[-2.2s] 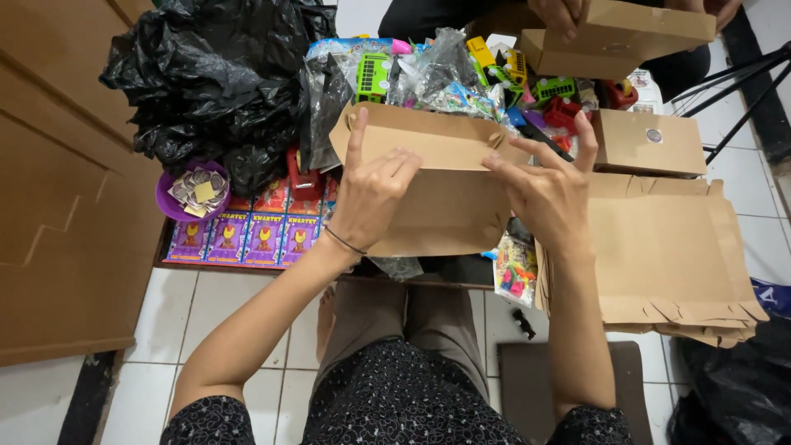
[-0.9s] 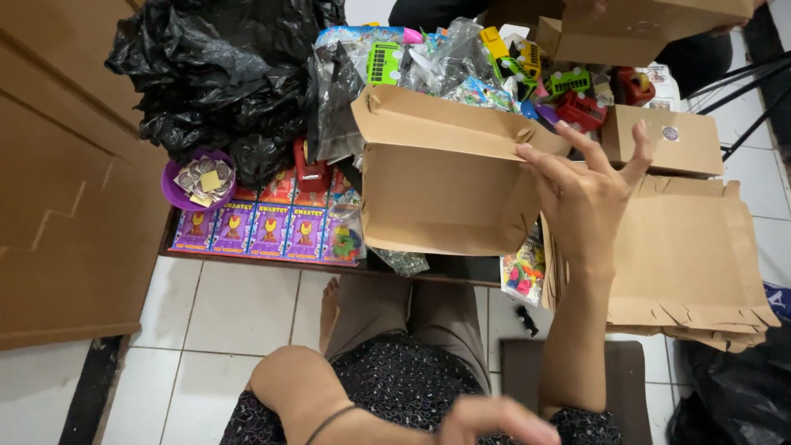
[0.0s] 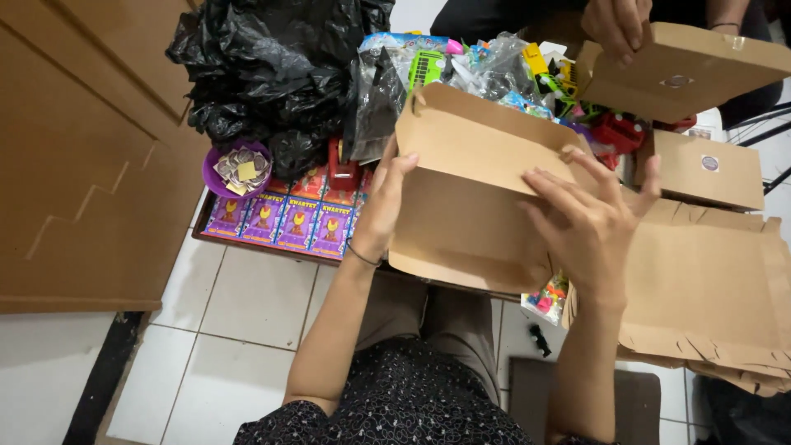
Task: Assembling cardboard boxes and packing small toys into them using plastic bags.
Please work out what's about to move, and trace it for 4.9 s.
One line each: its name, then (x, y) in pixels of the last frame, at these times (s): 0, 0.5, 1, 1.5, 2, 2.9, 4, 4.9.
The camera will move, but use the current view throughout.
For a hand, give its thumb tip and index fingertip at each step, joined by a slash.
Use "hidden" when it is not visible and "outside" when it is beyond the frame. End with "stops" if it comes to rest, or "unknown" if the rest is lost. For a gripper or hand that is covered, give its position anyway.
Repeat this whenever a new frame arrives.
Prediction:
brown cardboard clamshell box: (480, 192) (485, 192) (490, 199) (479, 195) (483, 192) (562, 195) (570, 200) (606, 207)
purple bowl of stickers: (237, 169) (237, 169) (237, 169) (237, 169) (237, 169) (235, 169) (340, 198) (331, 203)
left hand: (411, 161)/(416, 124) (412, 175)/(420, 162) (417, 179)/(422, 158) (406, 182)/(402, 168) (415, 175)/(419, 162) (268, 181)/(192, 171) (366, 228)/(302, 189) (361, 227)/(294, 200)
right hand: (528, 199)/(528, 169) (503, 191)/(498, 170) (473, 205)/(483, 165) (558, 186)/(563, 188) (556, 195)/(555, 190) (626, 222)/(620, 217) (632, 226)/(626, 222) (674, 250)/(666, 246)

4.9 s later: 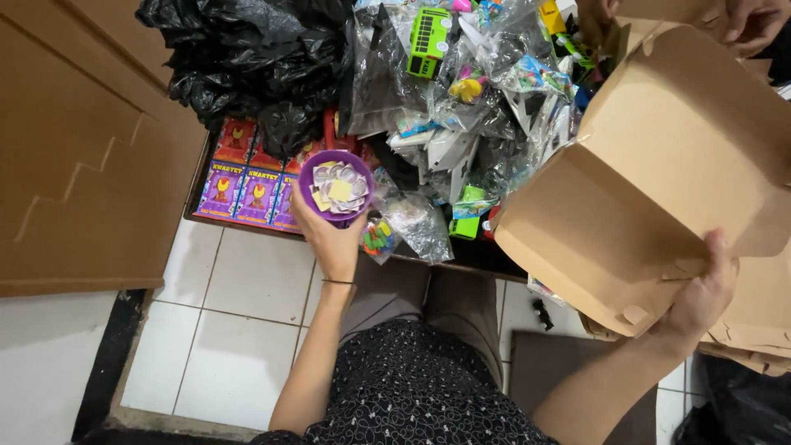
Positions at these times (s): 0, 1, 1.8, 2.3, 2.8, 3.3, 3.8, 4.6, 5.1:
brown cardboard clamshell box: (643, 189) (663, 198) (686, 204) (683, 202) (679, 202) (679, 202) (679, 204) (684, 207) (685, 206)
small clear packet of green and multicolored toys: (378, 237) (385, 233) (406, 216) (422, 209) (426, 210) (424, 197) (423, 195) (432, 196) (432, 196)
left hand: (369, 210)/(296, 184) (400, 251)/(395, 220) (421, 238)/(426, 197) (423, 225)/(417, 194) (441, 234)/(435, 201) (433, 222)/(433, 196) (442, 217)/(435, 192) (535, 292)/(560, 276) (536, 291)/(553, 279)
right hand: (721, 240)/(710, 234) (742, 253)/(732, 242) (766, 266)/(756, 251) (763, 265)/(754, 251) (763, 263)/(754, 248) (763, 265)/(756, 250) (764, 265)/(754, 248) (773, 275)/(767, 257) (775, 276)/(773, 255)

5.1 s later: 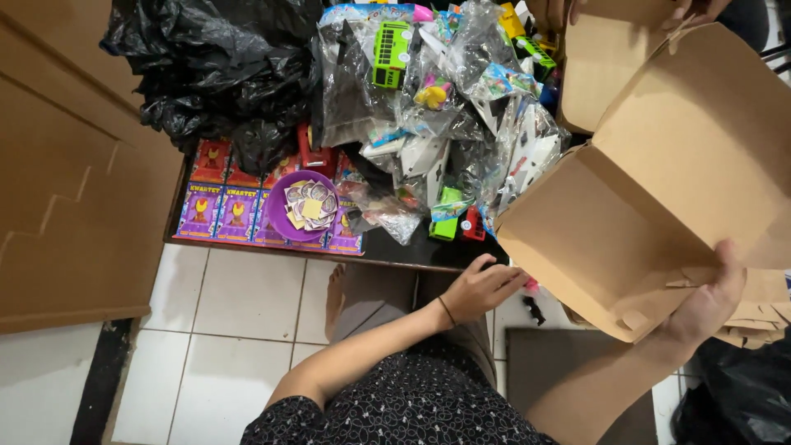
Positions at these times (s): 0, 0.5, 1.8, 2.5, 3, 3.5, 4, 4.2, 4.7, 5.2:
brown cardboard clamshell box: (649, 192) (647, 187) (463, 180) (481, 167) (476, 174) (471, 199) (457, 236) (444, 245) (440, 230) (445, 218)
small clear packet of pink and orange toys: (528, 282) (369, 205) (347, 209) stops
left hand: (513, 284)/(528, 272) (364, 230)/(367, 205) (393, 214)/(388, 192) (407, 191)/(406, 169) (409, 195)/(398, 175) (406, 193)/(400, 184) (391, 233)/(385, 230) (384, 246)/(380, 239) (386, 224)/(376, 220) (390, 210)/(379, 204)
right hand: (735, 254)/(734, 234) (728, 246)/(722, 226) (505, 180)/(517, 167) (529, 162)/(540, 155) (529, 170)/(536, 170) (520, 182)/(532, 174) (498, 226)/(517, 200) (485, 234)/(502, 211) (480, 226)/(495, 213) (485, 215)/(501, 202)

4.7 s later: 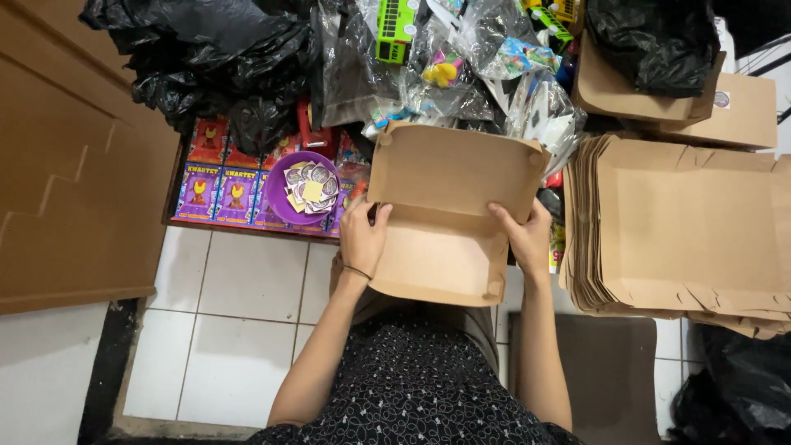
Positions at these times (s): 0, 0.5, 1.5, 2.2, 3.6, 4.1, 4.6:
brown cardboard clamshell box: (447, 214) (453, 201) (447, 205) (448, 196) stops
black plastic bag: hidden hidden hidden (214, 22) (475, 201) (610, 204) (653, 218)
crumpled black plastic bag: hidden hidden hidden hidden (285, 186) outside outside
left hand: (393, 207)/(381, 203) (397, 192)/(385, 186) (391, 212)/(358, 175) (216, 30)/(212, 25) (265, 186)/(275, 160) outside outside
right hand: (489, 209)/(504, 196) (494, 199)/(510, 185) (494, 220)/(554, 191) (611, 246)/(622, 235) (469, 242)/(467, 229) (534, 250)/(537, 232) (562, 263)/(574, 241)

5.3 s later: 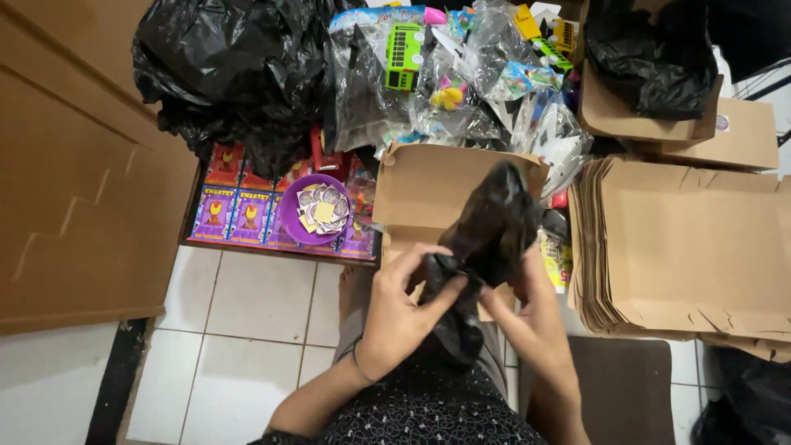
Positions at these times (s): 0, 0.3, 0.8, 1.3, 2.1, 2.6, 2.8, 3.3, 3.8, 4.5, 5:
black plastic bag: (482, 247) (492, 250) (487, 283) (470, 269) (455, 279) (445, 271) (445, 272) (454, 274) (454, 271) (453, 266) (442, 266)
green toy bus: (403, 57) (403, 57) (403, 57) (403, 57) (403, 57) (403, 57) (403, 57) (403, 57) (400, 30) (447, 274) (450, 253)
left hand: (461, 291)/(455, 263) (450, 341)/(450, 322) (490, 387)/(482, 282) (418, 330)/(427, 321) (401, 263)/(412, 264) (405, 301)/(411, 242) (413, 296)/(410, 243) (422, 281)/(417, 244) (425, 277)/(426, 245) (424, 266)/(429, 238) (418, 262)/(429, 232)
right hand: (484, 297)/(494, 249) (507, 286)/(516, 266) (478, 315)/(488, 282) (551, 273)/(547, 233) (514, 272)/(504, 271) (481, 294)/(483, 253) (478, 293)/(485, 257) (481, 193)/(484, 148) (393, 40)/(407, 4) (445, 303)/(441, 263) (457, 276)/(448, 243)

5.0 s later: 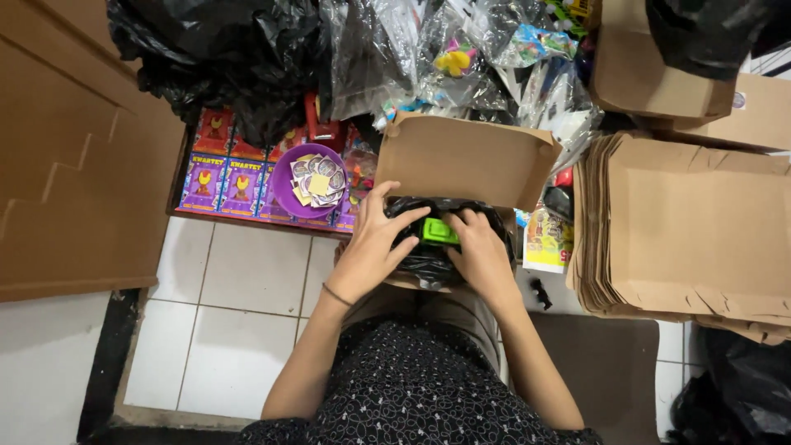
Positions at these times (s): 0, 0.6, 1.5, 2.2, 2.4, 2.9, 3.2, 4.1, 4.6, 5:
purple bowl of stickers: (310, 180) (310, 180) (310, 180) (310, 180) (310, 180) (310, 180) (310, 180) (310, 180) (313, 176) (342, 170)
red tape dispenser: (324, 122) (324, 122) (324, 122) (324, 116) (324, 115) (279, 102) (275, 108) (595, 249) (546, 239) (542, 239)
small square sticker: hidden (314, 154) (430, 185) (436, 245) (440, 247) (439, 253) stops
left hand: (414, 240)/(426, 209) (388, 250)/(377, 208) (311, 154)/(299, 126) (336, 123)/(298, 73) (334, 111)/(297, 77) (290, 103)/(254, 76) (278, 119)/(248, 85) (368, 215)/(285, 147) (345, 208)/(270, 158) (360, 208)/(307, 140)
right hand: (454, 255)/(446, 220) (335, 164)/(320, 168) (433, 192)/(430, 190) (449, 248)/(443, 235) (446, 249)/(450, 243) (446, 247)/(453, 239) (445, 250)/(451, 239) (580, 258)/(628, 204) (527, 246)/(564, 218) (527, 243)/(563, 214)

